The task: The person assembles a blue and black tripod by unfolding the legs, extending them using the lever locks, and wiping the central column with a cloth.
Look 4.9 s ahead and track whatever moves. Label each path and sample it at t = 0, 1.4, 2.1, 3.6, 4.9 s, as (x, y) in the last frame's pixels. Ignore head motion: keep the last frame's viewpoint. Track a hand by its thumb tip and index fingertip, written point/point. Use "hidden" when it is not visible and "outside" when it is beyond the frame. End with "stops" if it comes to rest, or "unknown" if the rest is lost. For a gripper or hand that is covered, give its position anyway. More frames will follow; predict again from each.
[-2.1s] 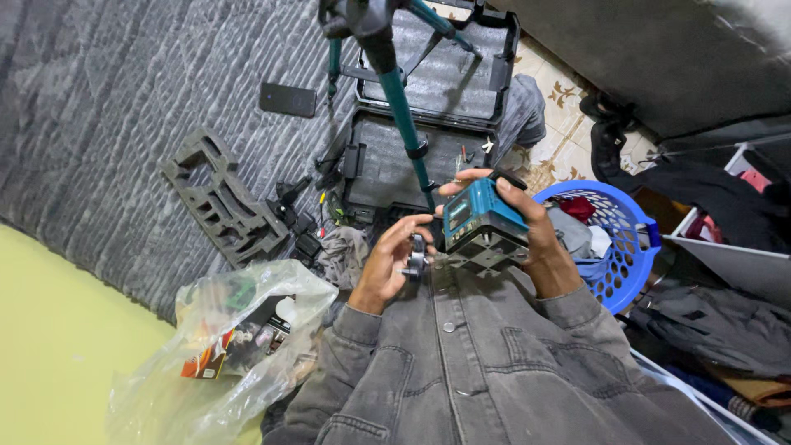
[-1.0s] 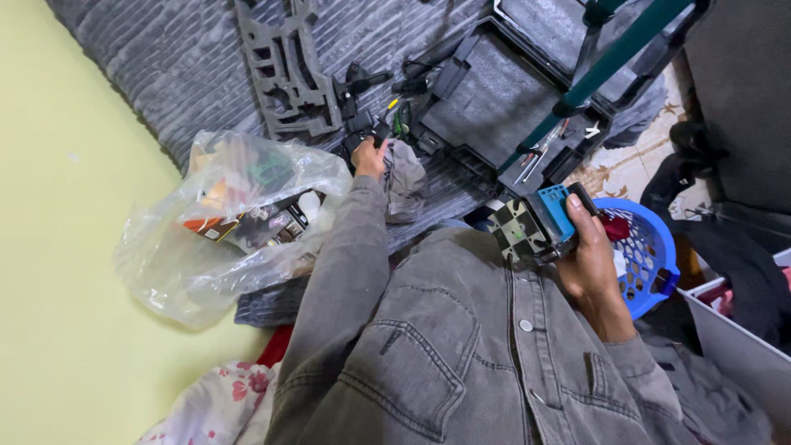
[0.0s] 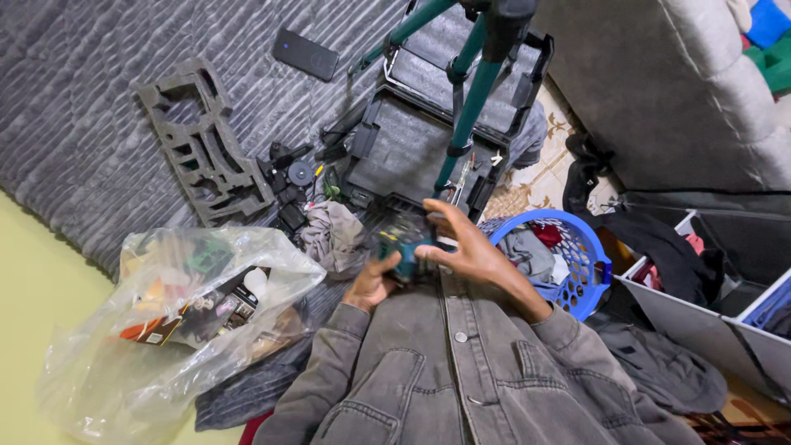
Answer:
teal and black tripod: (476, 80) (476, 80) (471, 96) (726, 312) (690, 299)
blue and black laser level: (405, 247) (305, 191) (347, 243) stops
left hand: (397, 253)/(407, 242) (313, 192)/(293, 192) (381, 197)/(378, 181) (682, 353)/(642, 334) (639, 316)/(613, 284)
right hand: (421, 253)/(427, 202) (452, 243)/(455, 214) (454, 100)/(467, 78) outside outside

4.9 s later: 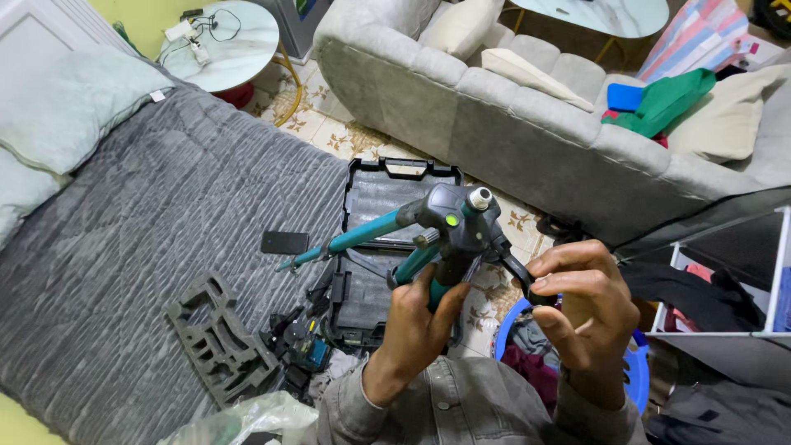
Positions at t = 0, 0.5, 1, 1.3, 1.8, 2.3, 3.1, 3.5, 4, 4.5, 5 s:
teal and black tripod: (426, 251) (429, 249) (419, 264) (425, 266) (419, 264) (425, 261) (423, 269) (431, 271) (433, 264) (432, 260) (430, 257)
left hand: (466, 287)/(453, 277) (468, 282)/(457, 265) (469, 294)/(457, 270) (472, 297)/(454, 279) (454, 292)/(443, 277) (458, 293)/(443, 276) (459, 300)/(444, 280) (467, 307)/(451, 282) (468, 302)/(450, 284) (463, 299)/(442, 275) (463, 295)/(444, 278)
right hand: (534, 312)/(541, 285) (490, 288)/(516, 277) (479, 304)/(501, 285) (503, 292)/(529, 277) (486, 287)/(483, 292) (502, 273)/(494, 299) (471, 313)/(489, 291) (529, 273)/(529, 276) (497, 295)/(501, 297) (523, 294)/(526, 292) (520, 271)/(536, 253)

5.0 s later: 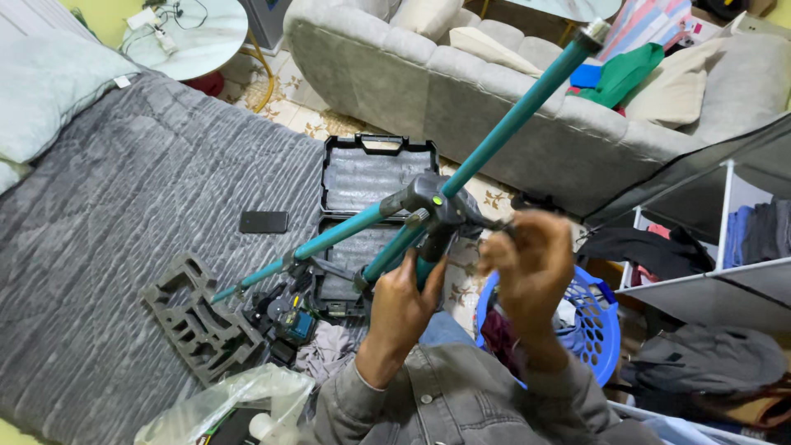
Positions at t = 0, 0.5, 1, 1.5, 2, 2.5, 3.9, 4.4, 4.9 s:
teal and black tripod: (410, 231) (420, 231) (421, 235) (429, 237) (430, 237) (488, 202) (513, 155) (522, 167) (493, 192)
left hand: (444, 264)/(424, 249) (454, 268)/(437, 250) (457, 269)/(437, 255) (465, 272)/(445, 261) (471, 276)/(458, 256) (530, 262)/(505, 229) (406, 216)/(358, 199) (380, 245)/(353, 244) (433, 233)/(439, 216)
right hand: (499, 236)/(513, 218) (513, 239)/(520, 236) (507, 248)/(508, 253) (560, 244)/(541, 228) (521, 248)/(495, 232) (494, 262)/(470, 239) (594, 188)/(543, 225) (610, 206)/(552, 246) (574, 226)/(532, 266)

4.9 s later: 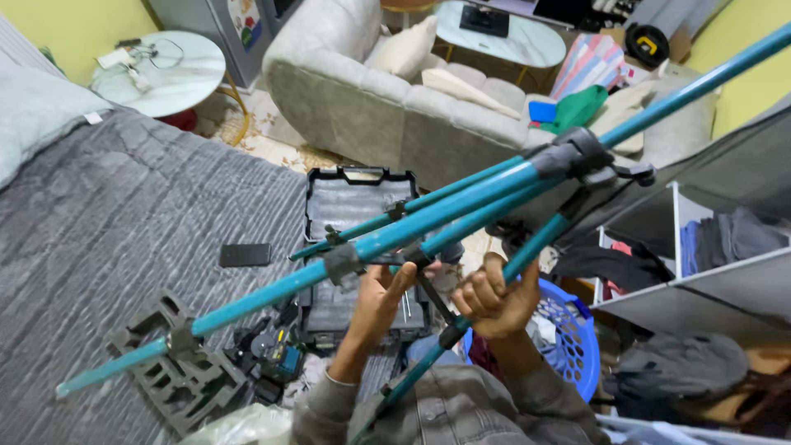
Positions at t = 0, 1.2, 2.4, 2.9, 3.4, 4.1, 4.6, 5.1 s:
teal and black tripod: (463, 225) (420, 270) (419, 281) (439, 261) (474, 275) (491, 267) (477, 259) (471, 246)
left hand: (411, 267)/(416, 250) (379, 303)/(387, 306) (408, 303)/(380, 290) (436, 284)/(411, 278) (454, 347)/(409, 302) (434, 339)/(390, 284) (416, 340)/(397, 300) (440, 345)/(396, 271)
right hand: (538, 252)/(504, 292) (503, 222)/(489, 220) (543, 252)/(540, 236) (451, 277)/(442, 255) (521, 255)/(488, 252) (534, 248)/(502, 245) (521, 246)/(476, 243) (496, 232)/(467, 238)

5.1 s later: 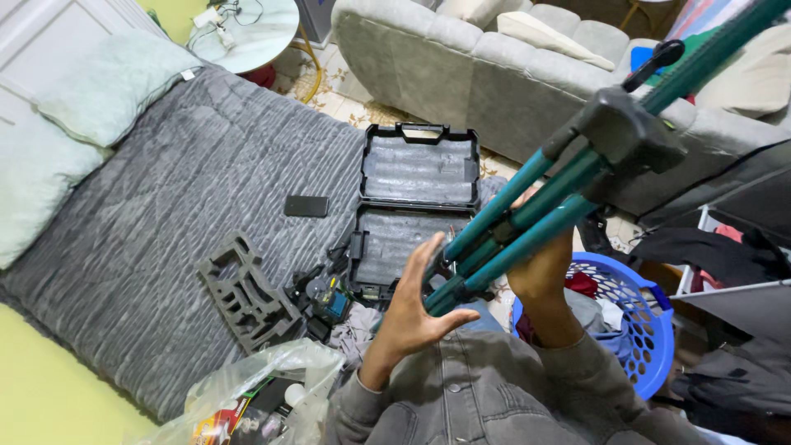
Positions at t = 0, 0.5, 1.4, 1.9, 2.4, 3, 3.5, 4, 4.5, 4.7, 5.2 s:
teal and black tripod: (525, 216) (439, 235) (321, 240) (327, 249) (339, 260) (331, 251) (353, 245) (378, 244) (382, 240) (377, 237) (356, 255)
left hand: (477, 318)/(438, 235) (469, 273)/(441, 214) (340, 242)/(312, 213) (340, 257)/(322, 219) (351, 276)/(330, 226) (350, 252)/(336, 227) (378, 251)/(355, 235) (401, 250)/(385, 239) (402, 251)/(381, 232) (395, 258)/(370, 226) (389, 259)/(391, 249)
right hand: (559, 203)/(522, 207) (461, 221)/(444, 211) (413, 285)/(428, 232) (436, 277)/(421, 277) (443, 278)/(445, 295) (419, 306)/(433, 270) (434, 306)/(439, 280) (456, 304)/(458, 289) (455, 302)/(459, 285) (457, 296)/(463, 274) (441, 300)/(448, 272)

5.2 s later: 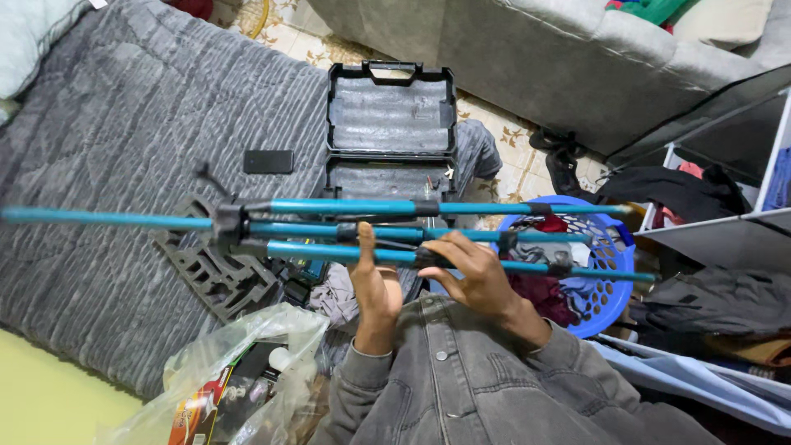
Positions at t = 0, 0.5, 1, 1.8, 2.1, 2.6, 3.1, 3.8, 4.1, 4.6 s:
teal and black tripod: (328, 231) (310, 243) (306, 241) (331, 230) (338, 212) (322, 233) (322, 246) (337, 248) (331, 246) (329, 224)
left hand: (364, 232)/(367, 220) (321, 250)/(325, 203) (330, 265)/(338, 204) (369, 255)/(366, 209) (371, 238)/(346, 199) (308, 242)/(315, 219) (314, 255)/(328, 208) (345, 260)/(350, 212) (333, 262)/(344, 213) (359, 217)/(351, 204)
right hand: (422, 276)/(428, 246) (443, 264)/(443, 256) (410, 279)/(410, 229) (436, 293)/(428, 263) (435, 278)/(440, 242) (409, 298)/(405, 267) (411, 283)/(412, 242) (437, 301)/(430, 269) (430, 293)/(423, 263) (424, 255)/(425, 224)

